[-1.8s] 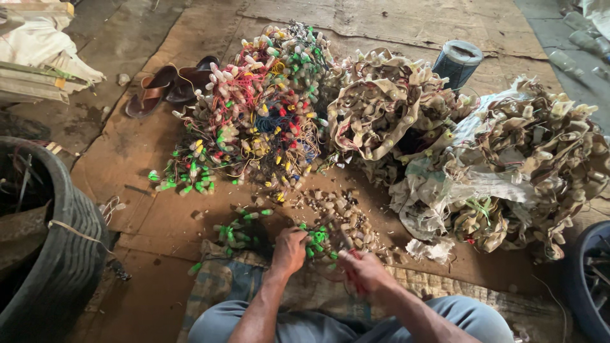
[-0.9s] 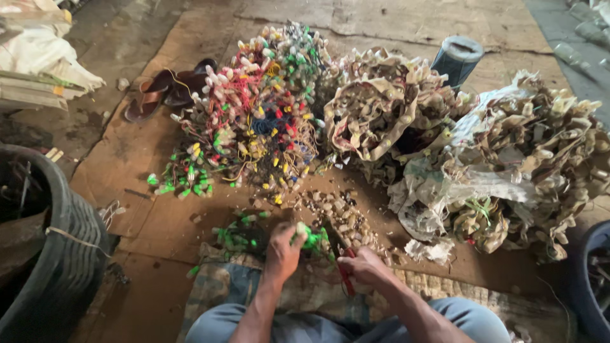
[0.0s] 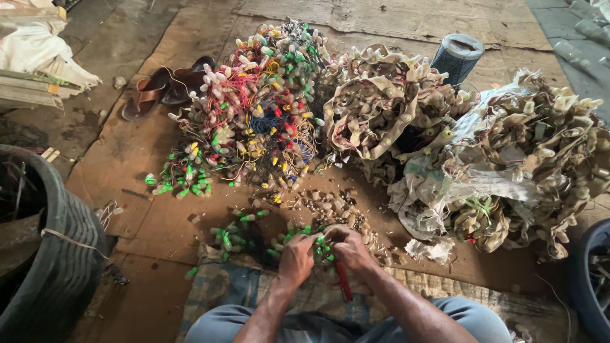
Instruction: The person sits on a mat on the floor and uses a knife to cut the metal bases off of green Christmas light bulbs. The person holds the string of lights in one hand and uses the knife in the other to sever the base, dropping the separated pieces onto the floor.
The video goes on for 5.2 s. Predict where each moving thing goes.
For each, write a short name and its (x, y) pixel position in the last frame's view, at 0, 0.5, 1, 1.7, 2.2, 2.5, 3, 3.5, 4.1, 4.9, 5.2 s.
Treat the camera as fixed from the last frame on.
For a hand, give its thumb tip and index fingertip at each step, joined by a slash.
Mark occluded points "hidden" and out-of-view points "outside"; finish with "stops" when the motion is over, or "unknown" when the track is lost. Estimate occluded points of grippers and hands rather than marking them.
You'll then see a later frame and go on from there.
red-handled cutting pliers: (341, 272) (341, 272) (341, 272) (341, 272) (341, 272) (341, 272) (341, 255) (341, 237) (336, 253) stops
left hand: (311, 245)/(319, 235) (313, 246)/(319, 236) (314, 245)/(318, 236) (311, 252)/(318, 232) (319, 246)/(319, 235) (313, 237)/(311, 238) (306, 231)/(305, 232) (305, 232)/(305, 233) (305, 229)/(304, 229) stops
right hand: (329, 246)/(322, 238) (324, 240)/(323, 234) (335, 241)/(330, 222) (321, 245)/(318, 240) (326, 242)/(321, 235) (348, 267)/(350, 264) (344, 259)/(346, 263) (337, 251)/(339, 245) (346, 273)/(338, 271) (347, 272)/(347, 268) (344, 272)/(340, 256)

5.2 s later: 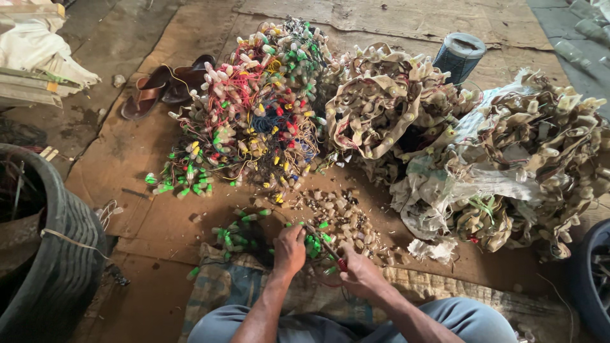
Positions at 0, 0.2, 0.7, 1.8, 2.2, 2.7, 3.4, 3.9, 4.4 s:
red-handled cutting pliers: (336, 256) (333, 255) (333, 257) (347, 246) (357, 268) (381, 276) stops
left hand: (304, 230)/(302, 229) (304, 230)/(303, 231) (304, 230)/(303, 229) (279, 226)/(279, 224) (297, 244)/(292, 235) (309, 251)/(314, 237) (319, 248)/(319, 235) (313, 245)/(316, 240) (313, 247)/(317, 240)
right hand: (345, 272)/(340, 256) (345, 266)/(340, 252) (326, 270)/(334, 263) (341, 252)/(347, 250) (346, 247)/(346, 246) (318, 252)/(317, 243) (331, 236)/(325, 233) (334, 246)/(324, 232) (337, 239)/(328, 233)

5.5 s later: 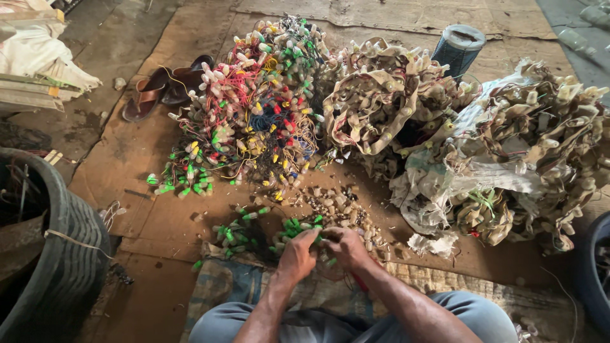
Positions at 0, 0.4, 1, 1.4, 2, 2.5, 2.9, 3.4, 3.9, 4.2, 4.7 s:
red-handled cutting pliers: (356, 278) (356, 278) (348, 273) (324, 249) (326, 257) (323, 257) (320, 258) (326, 247) (338, 257) (362, 268) (375, 251)
left hand: (315, 250)/(318, 228) (316, 247)/(317, 234) (304, 230)/(305, 228) (303, 229)/(300, 230) (302, 229)/(299, 230) (305, 232)/(302, 233) (304, 231)/(302, 231) (289, 220)/(287, 218) (285, 227)/(286, 222) (277, 225)/(270, 218) (285, 221)/(279, 214)
right hand: (321, 242)/(318, 235) (321, 239)/(319, 240) (357, 258)/(361, 263) (344, 258)/(344, 258) (351, 267)/(346, 268) (346, 263)/(344, 261) (345, 259)/(342, 256) (340, 242)/(339, 255) (351, 255)/(350, 254) (355, 241)/(354, 239) (343, 242)/(342, 229)

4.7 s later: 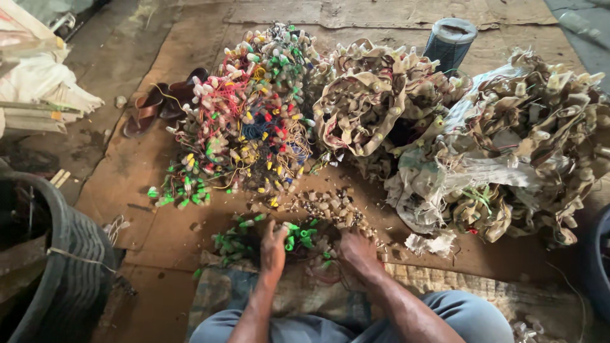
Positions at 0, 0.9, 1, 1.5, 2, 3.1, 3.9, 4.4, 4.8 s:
red-handled cutting pliers: (358, 255) (346, 261) (346, 261) (346, 261) (346, 261) (346, 261) (346, 261) (337, 271) (312, 258)
left hand: (284, 226)/(279, 219) (310, 243)/(309, 228) (314, 243)/(315, 233) (311, 244)/(313, 239) (315, 241)/(313, 239) (308, 251)/(310, 222) (312, 238)/(310, 238) (304, 231)/(301, 236) (300, 230)/(298, 235)
right hand: (342, 245)/(342, 231) (318, 239)/(316, 236) (321, 237)/(319, 235) (325, 243)/(319, 232) (326, 237)/(322, 231) (321, 245)/(318, 235) (335, 231)/(332, 237) (350, 250)/(352, 255) (337, 263)/(343, 267)

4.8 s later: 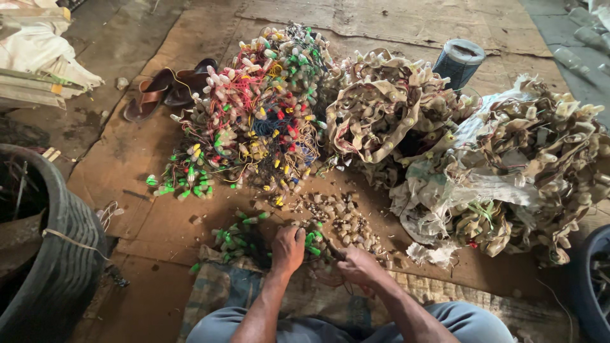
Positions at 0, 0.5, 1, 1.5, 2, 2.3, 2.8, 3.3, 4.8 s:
red-handled cutting pliers: (339, 255) (330, 255) (334, 253) (330, 251) stops
right hand: (336, 265)/(342, 269) (345, 271)/(333, 256) (334, 262)/(336, 259) (339, 261)/(335, 259) (334, 259)/(337, 255) (328, 264)/(323, 264) (333, 256)/(332, 256) (335, 249)/(332, 238) (331, 261)/(328, 255)

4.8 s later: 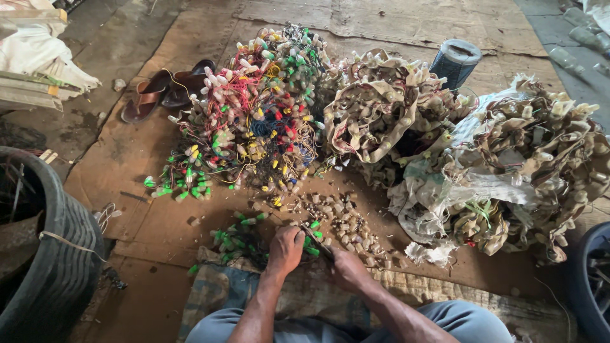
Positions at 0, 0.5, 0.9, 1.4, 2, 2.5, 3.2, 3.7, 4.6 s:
red-handled cutting pliers: (327, 253) (326, 254) (346, 259) (354, 264) (361, 288) stops
bunch of green string lights: (265, 239) (264, 240) (266, 240) (269, 237) (268, 232) (267, 228) (279, 245) (276, 242) (280, 246)
left hand: (302, 232)/(300, 234) (304, 233)/(300, 237) (301, 232)/(299, 232) (274, 225)/(271, 221) (281, 260)/(282, 248) (275, 243)/(270, 237) (297, 264)/(294, 263) (287, 277)/(292, 259) (304, 263)/(308, 253)
right hand: (330, 261)/(327, 255) (329, 266)/(321, 263) (325, 252)/(331, 256) (347, 265)/(352, 269) (342, 249)/(343, 249) (326, 246)/(327, 244) (321, 241)/(316, 224) (312, 263)/(311, 247) (313, 247)/(313, 245)

